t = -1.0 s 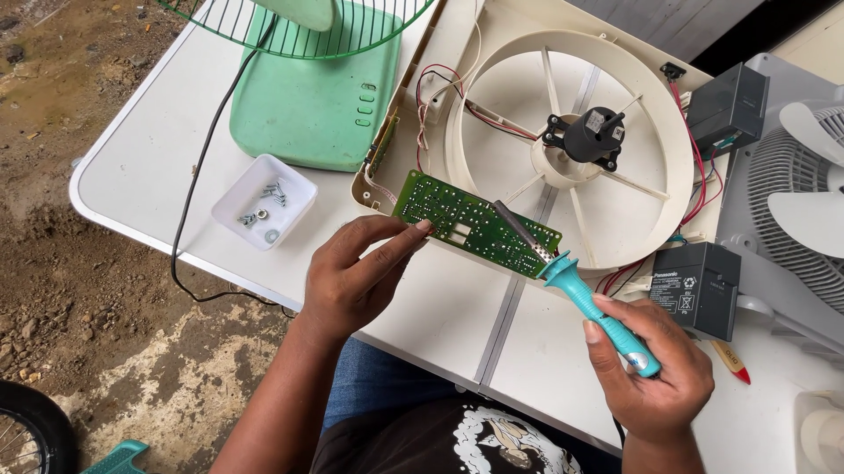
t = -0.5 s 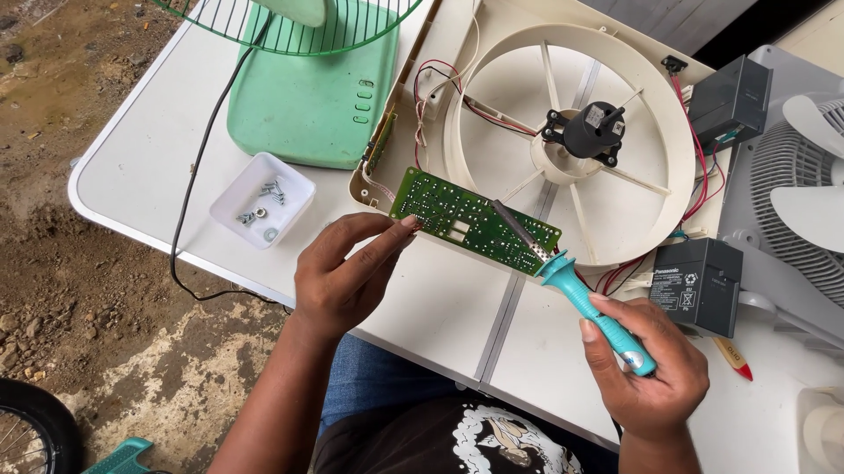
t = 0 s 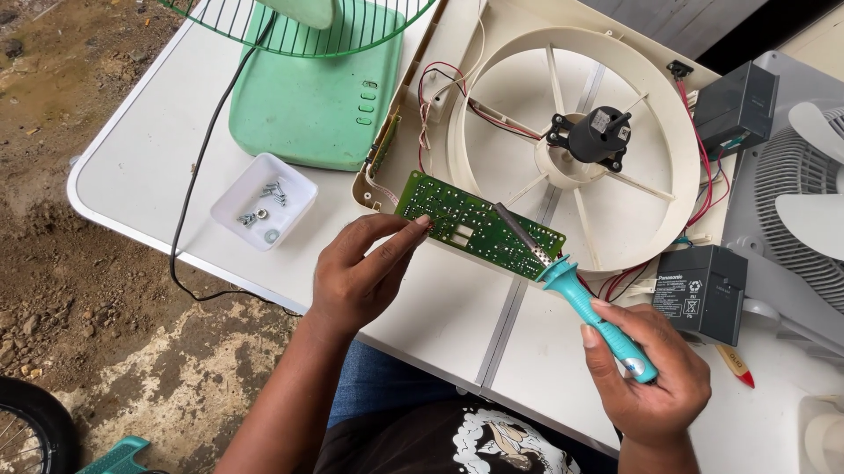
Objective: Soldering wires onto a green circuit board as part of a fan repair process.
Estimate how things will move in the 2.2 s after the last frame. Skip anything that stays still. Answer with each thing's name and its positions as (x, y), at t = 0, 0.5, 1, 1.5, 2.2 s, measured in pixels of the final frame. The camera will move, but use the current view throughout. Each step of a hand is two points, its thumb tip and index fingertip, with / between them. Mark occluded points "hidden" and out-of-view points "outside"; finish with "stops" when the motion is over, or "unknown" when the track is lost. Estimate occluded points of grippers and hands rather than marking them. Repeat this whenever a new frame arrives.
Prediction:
teal soldering iron: (578, 295) (565, 296) (551, 298) (605, 303) (760, 246)
left hand: (412, 235)/(425, 220) (413, 234)/(428, 220) (415, 232)/(425, 219) (416, 212)/(424, 197) (532, 155)/(548, 145)
right hand: (588, 329)/(603, 306) (577, 329)/(592, 310) (560, 327)/(572, 309) (629, 343)/(653, 325) (775, 306)/(793, 263)

